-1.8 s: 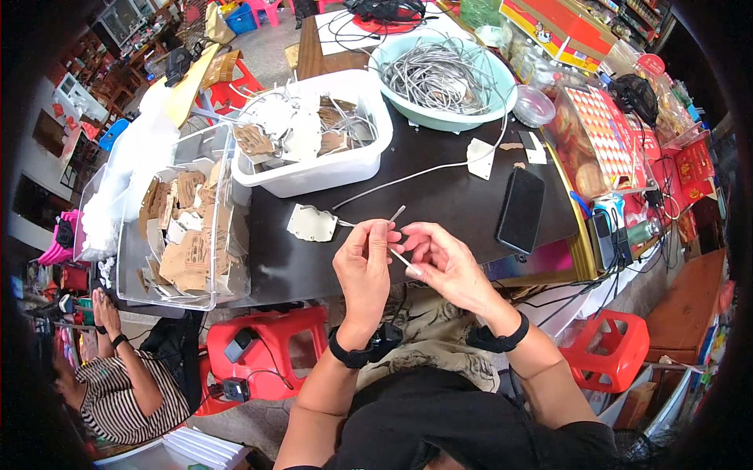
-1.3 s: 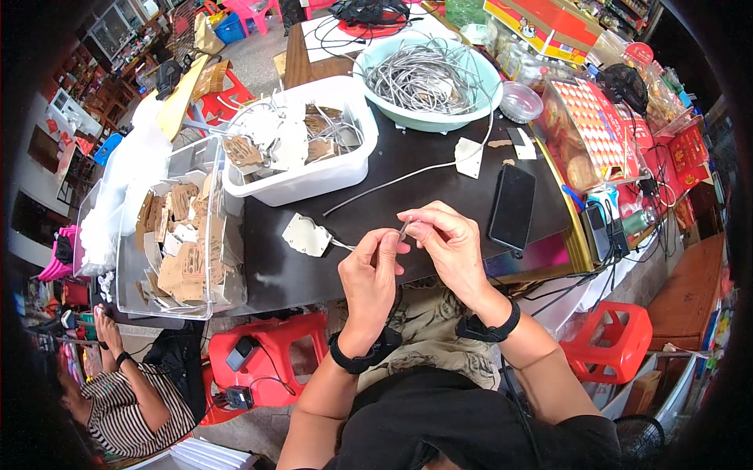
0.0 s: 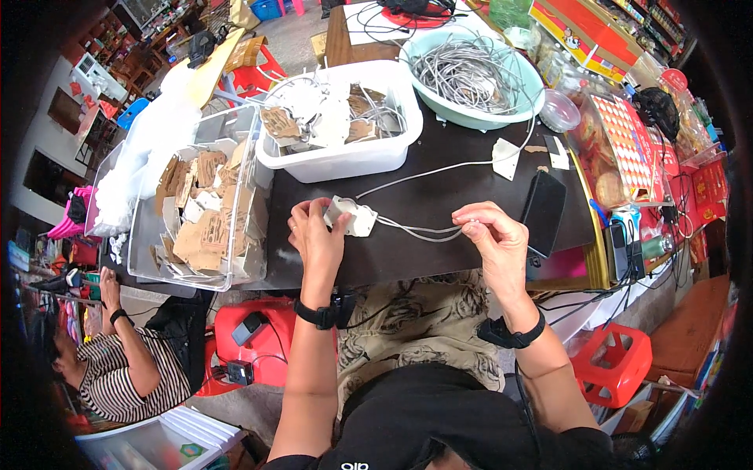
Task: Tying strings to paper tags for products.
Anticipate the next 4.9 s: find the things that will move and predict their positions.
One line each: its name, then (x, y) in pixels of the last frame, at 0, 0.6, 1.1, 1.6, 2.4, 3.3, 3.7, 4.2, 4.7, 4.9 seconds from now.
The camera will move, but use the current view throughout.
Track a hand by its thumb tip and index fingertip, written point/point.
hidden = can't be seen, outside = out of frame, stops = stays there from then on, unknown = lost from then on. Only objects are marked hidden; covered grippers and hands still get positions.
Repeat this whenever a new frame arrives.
white and brown paper tag: (352, 217) (346, 231) (331, 223) (386, 242) (385, 237) (387, 244) (391, 234) stops
gray string: (421, 233) (402, 288) (374, 292) (418, 284) (413, 269) (450, 267) (453, 225) (505, 182) (501, 183) (496, 191)
left hand: (341, 217)/(323, 203) (327, 211)/(336, 209) (309, 193)/(316, 197) (364, 211)/(372, 208) (363, 204)/(373, 208) (370, 217)/(375, 214) (365, 219)/(369, 203) (490, 202)/(493, 197) (486, 205)/(488, 198) (482, 203)/(484, 197)
right hand: (461, 224)/(459, 219) (514, 354)/(493, 353) (441, 382)/(438, 380) (418, 241)/(417, 241) (410, 280)/(412, 293) (511, 195)/(491, 179) (508, 178)/(484, 165) (503, 180)/(483, 138) (506, 177)/(475, 149) (504, 181)/(468, 163)

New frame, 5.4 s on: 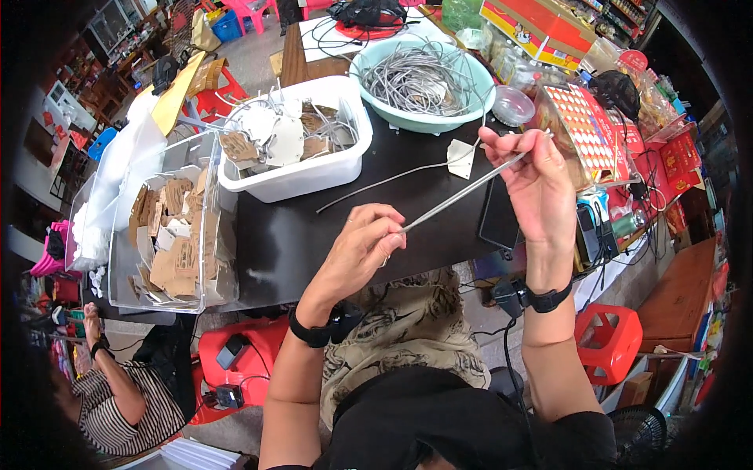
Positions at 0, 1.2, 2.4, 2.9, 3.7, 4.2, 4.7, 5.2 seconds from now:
white and brown paper tag: hidden hidden hidden hidden hidden (393, 300) (400, 290) (403, 285)
gray string: (464, 193) (400, 249) (403, 249) (394, 257) (409, 257) (410, 257) (405, 258) (402, 251)
left hand: (399, 236)/(397, 241) (394, 260)/(397, 274) (404, 264)/(414, 273) (394, 258)/(398, 253) (400, 259)/(402, 253) (405, 266)/(399, 259) (398, 260)/(390, 242) (397, 255)/(397, 253)
right hand: (550, 135)/(523, 151) (408, 244)/(390, 225) (415, 265)/(413, 259) (414, 265)/(416, 259) (413, 255)/(415, 252) (414, 253)/(414, 250) (410, 250)/(410, 249) (411, 245)/(414, 242)

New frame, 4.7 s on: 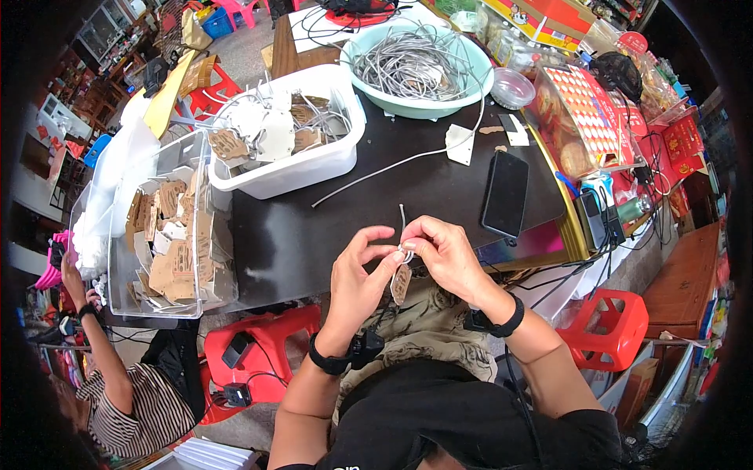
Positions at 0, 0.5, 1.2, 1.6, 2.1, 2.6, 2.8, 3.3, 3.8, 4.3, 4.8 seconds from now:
white and brown paper tag: (400, 284) (403, 280) (405, 268) (408, 267) (405, 276) (405, 277) (403, 275) (404, 271) (407, 274) (397, 274) (406, 269)
gray string: (405, 250) (401, 244) (399, 232) (408, 234) (408, 238) stops
left hand: (398, 253)/(389, 234) (396, 248)/(396, 246) (395, 242)/(393, 238) (394, 241)/(394, 237) (395, 243)/(394, 238) (390, 243)/(386, 240) (390, 244)/(392, 240) (387, 240)/(391, 235) (389, 242)/(391, 236) stops
right hand: (409, 242)/(409, 241) (410, 237)/(413, 233) (410, 240)/(422, 238) (416, 228)/(402, 227) (414, 233)/(410, 234) (412, 244)/(412, 236) (413, 241)/(413, 235) (408, 246)/(406, 241) stops

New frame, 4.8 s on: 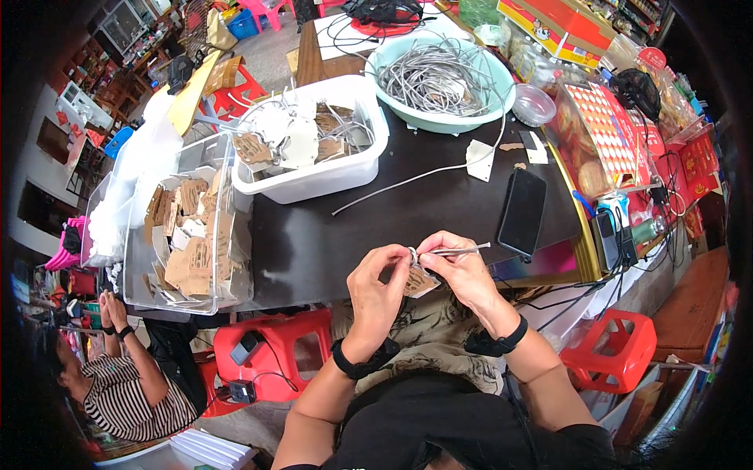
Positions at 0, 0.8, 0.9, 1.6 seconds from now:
gray string: (426, 253) (417, 240) (417, 240) (412, 251)

